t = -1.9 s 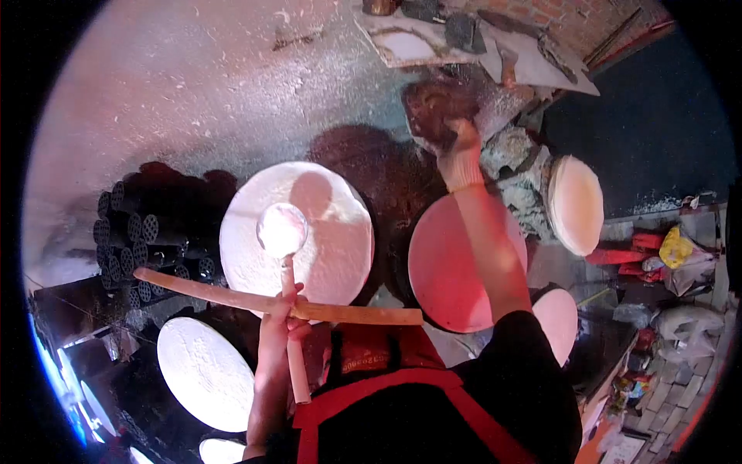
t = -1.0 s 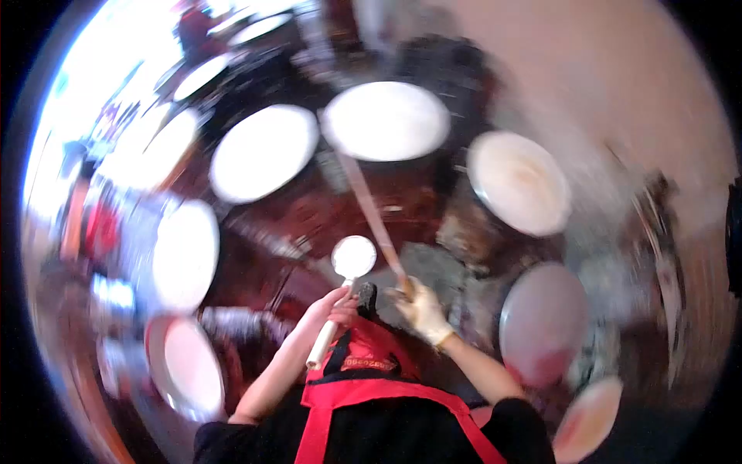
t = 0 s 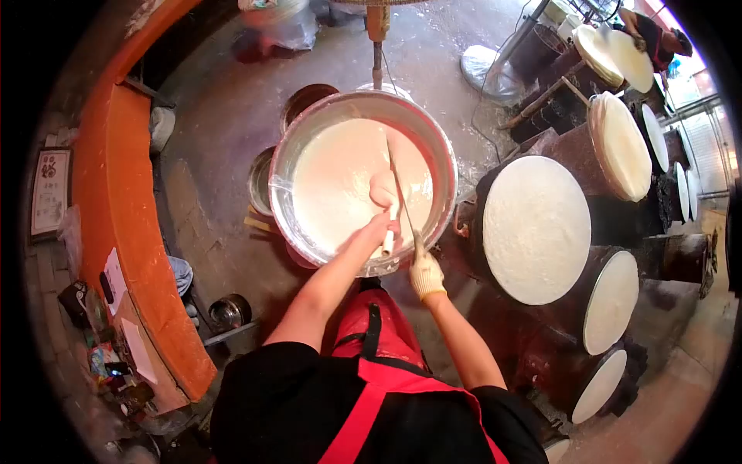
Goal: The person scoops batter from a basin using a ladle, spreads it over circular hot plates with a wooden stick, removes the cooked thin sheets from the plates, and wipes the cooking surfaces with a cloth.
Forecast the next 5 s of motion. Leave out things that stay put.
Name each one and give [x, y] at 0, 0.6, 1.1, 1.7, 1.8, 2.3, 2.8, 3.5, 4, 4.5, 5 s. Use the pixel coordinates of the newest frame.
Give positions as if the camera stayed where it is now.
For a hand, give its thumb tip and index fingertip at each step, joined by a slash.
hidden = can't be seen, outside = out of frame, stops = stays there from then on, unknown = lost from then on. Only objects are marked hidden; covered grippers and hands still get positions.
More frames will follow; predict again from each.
metal ladle with pale handle: [391, 209] [330, 162] [357, 103] [542, 431] outside outside outside outside outside outside outside
long flat wooden stick: [405, 206] [429, 256] [486, 222] outside outside outside outside outside outside outside outside
left hand: [393, 208]/[397, 215] [326, 156]/[346, 182] [348, 102]/[343, 126] [539, 434]/[526, 427] outside outside outside outside outside outside outside
right hand: [413, 262]/[421, 232] [446, 350]/[465, 337] [452, 335]/[486, 320] [414, 458]/[415, 456] outside outside outside outside outside outside outside

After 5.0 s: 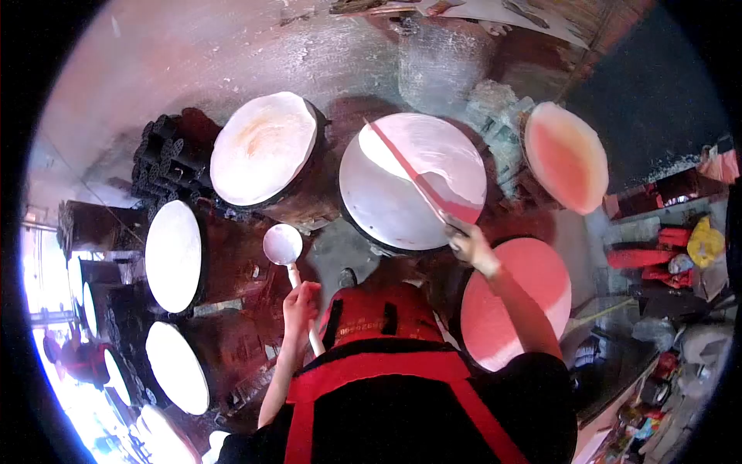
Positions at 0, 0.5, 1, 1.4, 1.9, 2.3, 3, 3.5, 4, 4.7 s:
metal ladle with pale handle: [293, 274] [303, 304] [300, 302] [276, 273] [217, 310] [229, 308] [289, 313] [322, 311] [324, 289] [340, 257]
long flat wooden stick: [420, 186] [418, 189] [446, 226] [421, 273] [325, 197] [372, 258] [414, 250] [458, 234] [413, 230] [423, 251]
left hand: [306, 283]/[317, 288] [317, 311]/[328, 313] [313, 310]/[322, 312] [276, 288]/[292, 297] [220, 323]/[234, 329] [236, 324]/[246, 327] [292, 329]/[307, 332] [323, 328]/[337, 330] [317, 311]/[326, 315] [338, 269]/[341, 278]
right hand: [450, 229]/[445, 216] [457, 222]/[449, 209] [479, 257]/[472, 241] [438, 335]/[438, 321] [312, 209]/[328, 196] [363, 274]/[377, 261] [402, 271]/[407, 260] [454, 244]/[455, 233] [408, 267]/[411, 253] [430, 302]/[433, 285]

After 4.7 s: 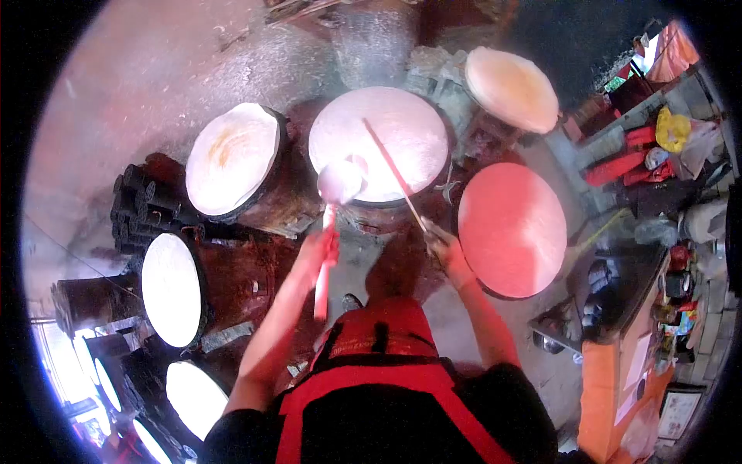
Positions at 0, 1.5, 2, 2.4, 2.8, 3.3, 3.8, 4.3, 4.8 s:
metal ladle with pale handle: [329, 216] [183, 301] [164, 235] [186, 186] [206, 166] [207, 136] [212, 128] [153, 184] [156, 244]
long flat wooden stick: [405, 191] [186, 224] [258, 8] [568, 21] [565, 133] [470, 95] [263, 158] [231, 158] [218, 166]
thin round cooked sheet with browned centre: [233, 158] [227, 159] [259, 72] [475, 1] [512, 92] stops
left hand: [331, 227]/[336, 236] [191, 305]/[195, 307] [166, 241]/[170, 240] [178, 196]/[185, 187] [186, 175]/[196, 172] [210, 139]/[215, 143] [213, 144]/[211, 142] [157, 197]/[164, 198] [167, 249]/[169, 257]
right hand: [427, 237]/[424, 221] [206, 223]/[196, 197] [254, 26]/[264, 29] [547, 22]/[544, 25] [549, 128]/[545, 134] [470, 113]/[462, 111] [263, 191]/[268, 173] [227, 164]/[232, 162] [214, 172]/[221, 169]

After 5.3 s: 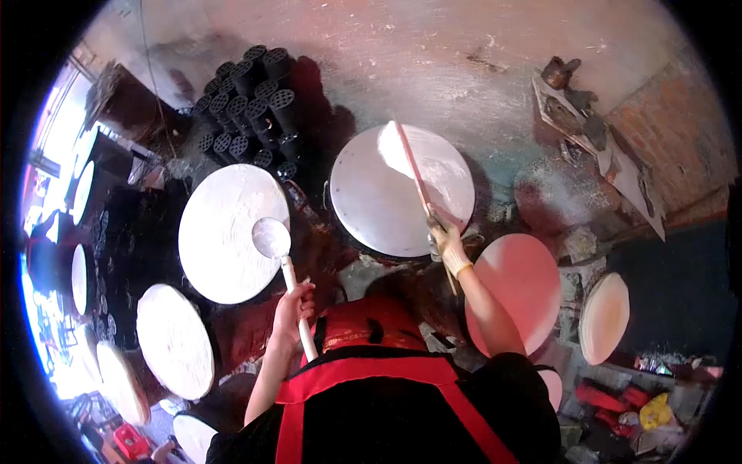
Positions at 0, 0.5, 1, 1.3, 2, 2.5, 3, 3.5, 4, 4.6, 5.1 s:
metal ladle with pale handle: [288, 269] [308, 289] [321, 321] [319, 300] [237, 331] [247, 332] [276, 333] [327, 334] [322, 316] [321, 305] [364, 240]
long flat wooden stick: [427, 205] [433, 188] [411, 196] [457, 217] [320, 198] [375, 279] [402, 273] [444, 254] [439, 277] [439, 250] [392, 267]
left hand: [303, 286]/[309, 286] [328, 304]/[335, 297] [344, 332]/[347, 328] [335, 315]/[340, 311] [249, 354]/[253, 351] [259, 354]/[265, 351] [291, 356]/[295, 352] [348, 355]/[349, 350] [335, 337]/[336, 331] [328, 325]/[325, 326] [368, 253]/[370, 255]
right hand: [429, 223]/[429, 212] [448, 213]/[441, 194] [449, 221]/[441, 212] [465, 256]/[462, 242] [315, 204]/[312, 202] [371, 286]/[371, 285] [406, 290]/[400, 287] [450, 274]/[443, 274] [432, 274]/[439, 260] [432, 254]/[435, 243] [388, 300]/[389, 287]

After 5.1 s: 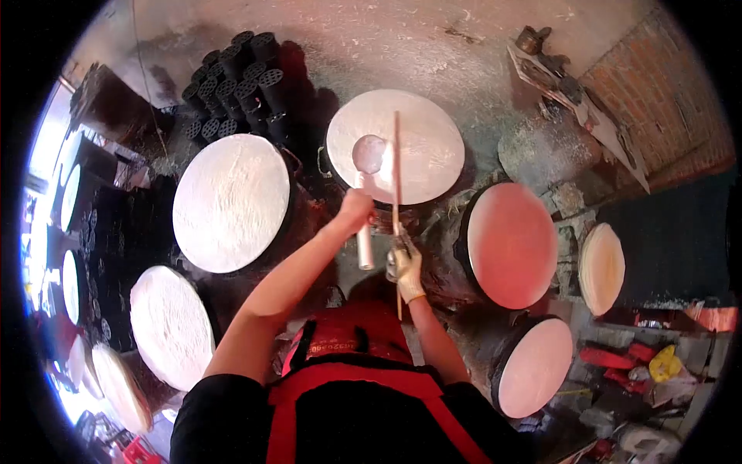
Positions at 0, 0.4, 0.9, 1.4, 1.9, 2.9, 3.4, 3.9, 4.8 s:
metal ladle with pale handle: [368, 186] [356, 210] [292, 416] outside outside outside outside outside hidden
long flat wooden stick: [397, 211] [430, 203] [226, 320] [202, 411] [126, 395] [108, 354] outside outside outside
thin round pale cooked sheet: [172, 326] [172, 326] [172, 326] [170, 333] [132, 342] [122, 385] stops
left hand: [372, 199]/[374, 201] [363, 217]/[362, 221] [297, 410]/[301, 414] outside outside outside outside outside unknown
right hand: [396, 244]/[395, 233] [432, 234]/[430, 223] [285, 328]/[269, 310] [202, 387]/[196, 385] [117, 375]/[113, 368] [115, 364]/[116, 362] outside outside outside

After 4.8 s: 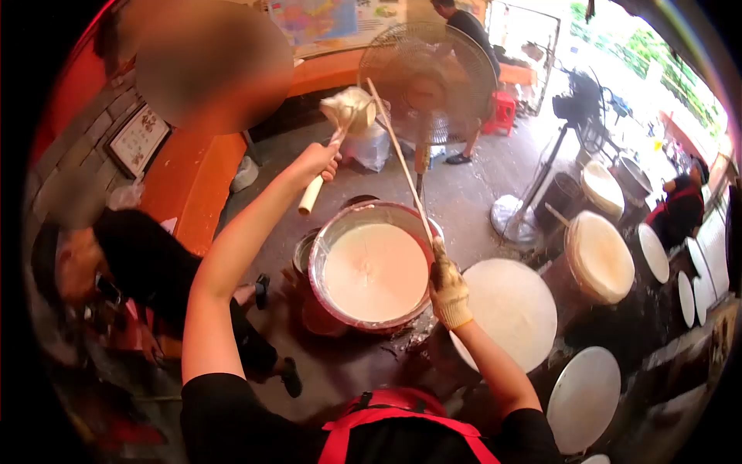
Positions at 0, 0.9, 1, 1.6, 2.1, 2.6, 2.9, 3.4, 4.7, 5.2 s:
metal ladle with pale handle: [335, 139] [633, 390] [642, 406] [617, 421] [609, 404] [549, 412] [532, 405] [526, 410] [509, 445] [497, 404]
long flat wooden stick: [409, 183] [613, 418] [626, 428] [580, 462] [595, 433] [593, 421] [582, 449] [585, 452] [577, 439] outside
left hand: [338, 145]/[339, 159] [621, 400]/[616, 395] [631, 414]/[632, 405] [605, 433]/[607, 426] [601, 409]/[595, 414] [537, 432]/[529, 432] [521, 427]/[516, 425] [522, 429]/[516, 431] [507, 461]/[506, 456] [485, 426]/[487, 419]
right hand: [434, 271]/[438, 241] outside/[592, 461] outside/[610, 460] outside [585, 441]/[588, 437] [584, 427]/[585, 423] [575, 450]/[575, 446] [583, 453]/[584, 447] outside/[576, 455] outside

